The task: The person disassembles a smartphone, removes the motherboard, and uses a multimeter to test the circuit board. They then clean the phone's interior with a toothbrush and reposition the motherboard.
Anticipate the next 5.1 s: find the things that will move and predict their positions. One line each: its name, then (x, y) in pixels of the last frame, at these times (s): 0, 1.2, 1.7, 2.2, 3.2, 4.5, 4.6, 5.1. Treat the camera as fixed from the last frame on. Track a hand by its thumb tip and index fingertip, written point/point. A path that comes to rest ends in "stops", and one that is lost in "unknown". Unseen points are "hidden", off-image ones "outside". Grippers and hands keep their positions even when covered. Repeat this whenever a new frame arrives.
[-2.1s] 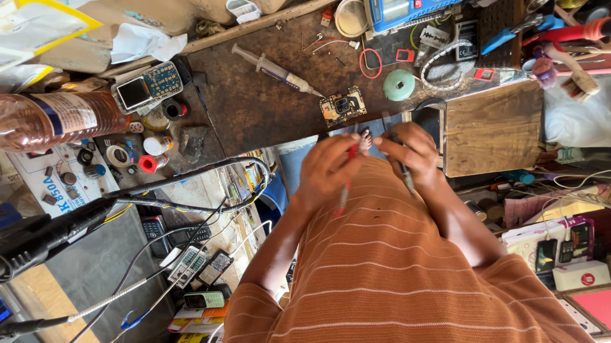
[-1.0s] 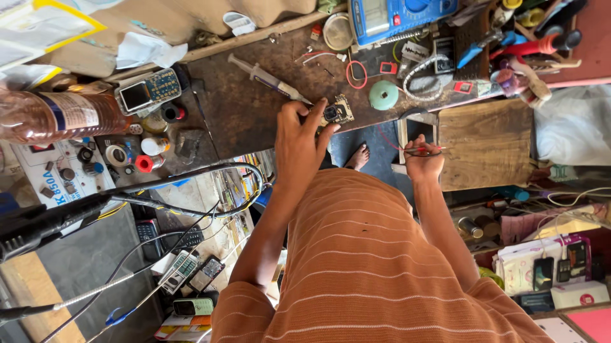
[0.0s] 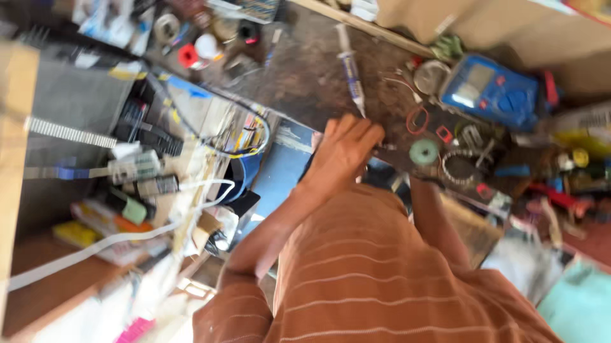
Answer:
left hand: (368, 151)/(378, 137) outside outside outside outside outside outside outside
right hand: (440, 132)/(432, 125) (310, 310)/(309, 306) (320, 307)/(320, 302) (316, 310)/(316, 305) (319, 306)/(319, 301) (323, 308)/(324, 303) stops

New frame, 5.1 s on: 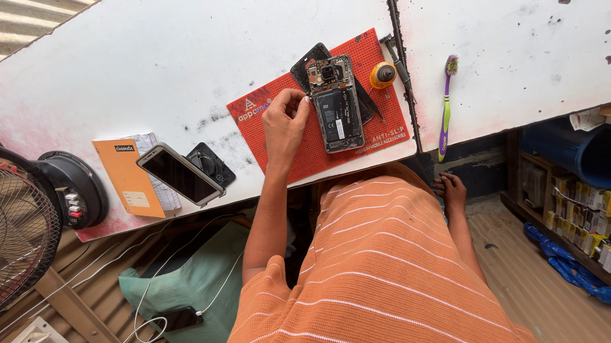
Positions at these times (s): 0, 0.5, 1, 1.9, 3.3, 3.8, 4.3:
smartphone motherboard: (327, 73) (327, 73) (333, 74) (270, 93) (282, 99) stops
opened smartphone body with battery: (337, 108) (337, 108) (347, 102) (286, 116) (299, 129) stops
purple and green toothbrush: (446, 108) (446, 108) (446, 108) (446, 108) (446, 108) (394, 74) (370, 74)
left hand: (306, 99)/(307, 101) (307, 100)/(301, 96) (366, 109)/(314, 67) (302, 114)/(252, 93) (446, 144)/(441, 136) (433, 115)/(433, 99) (506, 61)/(496, 50)
right hand: (443, 172)/(438, 168) (443, 173)/(438, 169) (446, 176)/(442, 172) (443, 166)/(439, 162) (467, 178)/(467, 189) (515, 183)/(510, 188) outside

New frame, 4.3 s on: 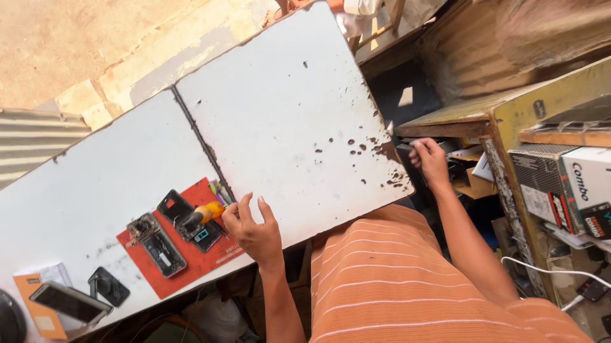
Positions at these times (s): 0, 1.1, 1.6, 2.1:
left hand: (259, 197)/(249, 192) (316, 133)/(311, 131) unknown
right hand: (415, 139)/(410, 141) (351, 111)/(346, 111) (335, 1)/(328, 7) (247, 13)/(240, 18)

